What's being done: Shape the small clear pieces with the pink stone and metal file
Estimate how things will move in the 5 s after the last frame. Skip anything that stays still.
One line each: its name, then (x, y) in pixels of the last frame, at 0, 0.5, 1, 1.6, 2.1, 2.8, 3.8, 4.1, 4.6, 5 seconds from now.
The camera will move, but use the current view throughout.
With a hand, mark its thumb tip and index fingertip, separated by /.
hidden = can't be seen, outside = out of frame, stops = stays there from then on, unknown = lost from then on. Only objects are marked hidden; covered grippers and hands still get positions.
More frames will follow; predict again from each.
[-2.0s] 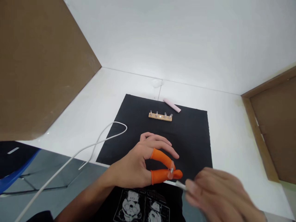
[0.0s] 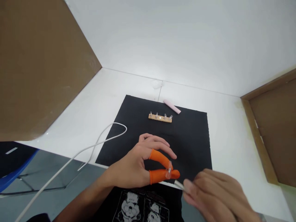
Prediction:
metal file: (180, 186) (177, 176) (197, 122) (194, 124) (193, 124) (192, 125) stops
clear nail tip on small stand: (169, 171) (167, 156) (164, 117) (165, 117) (163, 117) stops
left hand: (173, 176)/(168, 174) (170, 160)/(165, 159) (162, 120)/(163, 119) (163, 119)/(163, 118) (162, 118)/(160, 117) (160, 118)/(159, 118) (157, 115)/(160, 118) (156, 117)/(160, 119) (155, 119)/(159, 121) (157, 120)/(160, 121)
right hand: (197, 177)/(190, 186) (191, 167)/(184, 177) (194, 121)/(193, 123) (194, 123)/(192, 125) (193, 123)/(192, 125) (192, 124)/(190, 126) (191, 126)/(189, 128) stops

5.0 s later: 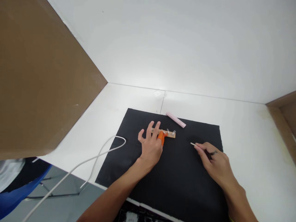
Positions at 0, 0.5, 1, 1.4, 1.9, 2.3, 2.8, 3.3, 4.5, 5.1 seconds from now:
clear nail tip on small stand: (168, 131) (168, 131) (168, 131) (168, 131) (168, 131) (168, 131) (168, 131) (168, 131) (169, 132) (166, 161)
left hand: (158, 136)/(163, 137) (156, 141)/(160, 142) (160, 144)/(158, 148) (166, 144)/(162, 137) (168, 142)/(163, 133) (166, 142)/(162, 136) (162, 137)/(162, 131) (168, 133)/(167, 129) (161, 135)/(165, 136) (168, 163)/(164, 156)
right hand: (197, 147)/(194, 147) (197, 147)/(194, 147) (197, 147)/(194, 147) (196, 146)/(193, 147) (196, 146)/(193, 147) (195, 146)/(193, 147) (196, 146)/(192, 147) (195, 147)/(192, 148) (192, 147)/(189, 147) (188, 147)/(189, 145)

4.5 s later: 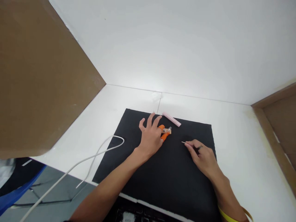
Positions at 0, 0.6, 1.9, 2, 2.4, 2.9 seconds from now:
clear nail tip on small stand: (165, 130) (162, 158) (169, 165) (170, 164) (171, 165) (168, 162)
left hand: (158, 134)/(161, 134) (164, 160)/(160, 153) (161, 159)/(167, 161) (162, 160)/(167, 162) (164, 161)/(168, 163) (165, 161)/(167, 162)

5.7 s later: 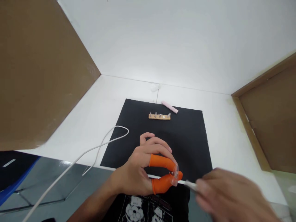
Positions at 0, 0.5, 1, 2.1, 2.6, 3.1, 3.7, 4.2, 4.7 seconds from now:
metal file: (192, 186) (189, 205) (200, 168) (192, 186) (214, 165) (218, 175) (198, 183) (207, 155) (209, 151)
clear nail tip on small stand: (175, 175) (177, 175) (178, 170) (182, 170) (181, 170) (182, 171) (182, 170) (183, 162) (183, 162)
left hand: (180, 175)/(173, 177) (181, 174)/(174, 175) (181, 170)/(176, 171) (185, 171)/(179, 172) (185, 172)/(180, 171) (185, 173)/(179, 174) (186, 171)/(180, 170) (184, 161)/(180, 163) (183, 160)/(180, 162)
right hand: (189, 196)/(198, 189) (197, 182)/(202, 201) (197, 170)/(196, 177) (202, 183)/(196, 185) (210, 170)/(205, 172) (214, 191)/(219, 182) (205, 177)/(198, 178) (204, 156)/(203, 154) (207, 151)/(206, 150)

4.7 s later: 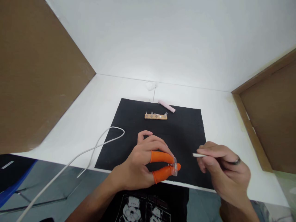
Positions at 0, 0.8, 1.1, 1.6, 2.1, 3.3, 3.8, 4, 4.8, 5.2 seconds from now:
metal file: (203, 156) (190, 174) (192, 155) (182, 176) (184, 181) (193, 168) (188, 175) (188, 175) (195, 189) (192, 190)
clear nail tip on small stand: (175, 167) (173, 166) (174, 168) (169, 164) (170, 167) stops
right hand: (200, 156)/(198, 155) (189, 167)/(187, 169) (191, 158)/(190, 156) (184, 170)/(181, 172) (185, 175)/(182, 178) (193, 168)/(190, 169) (188, 172)/(186, 174) (190, 172)/(187, 173) (191, 188)/(188, 185) (188, 186)/(186, 186)

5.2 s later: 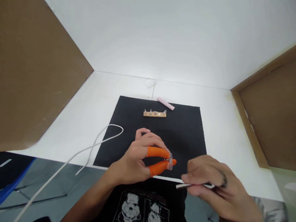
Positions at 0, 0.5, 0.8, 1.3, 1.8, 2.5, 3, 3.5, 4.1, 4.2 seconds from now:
metal file: (190, 185) (188, 174) (179, 186) (191, 169) (209, 162) (185, 172) (208, 160) (184, 174) (196, 163) (206, 160)
clear nail tip on small stand: (170, 162) (171, 161) (170, 162) (171, 166) (172, 167) (171, 164) (170, 165) (170, 166) stops
left hand: (171, 162)/(168, 164) (172, 161)/(169, 164) (174, 166)/(169, 166) (174, 171)/(170, 170) (176, 170)/(171, 168) (174, 168)/(172, 166) (173, 168)/(171, 167) (174, 170)/(172, 169) stops
right hand: (186, 181)/(184, 181) (194, 166)/(189, 167) (187, 172)/(184, 177) (196, 169)/(192, 177) (204, 163)/(198, 170) (194, 171)/(188, 178) (204, 163)/(197, 165) (199, 172)/(190, 181) (179, 192)/(182, 182) (178, 188)/(181, 177)

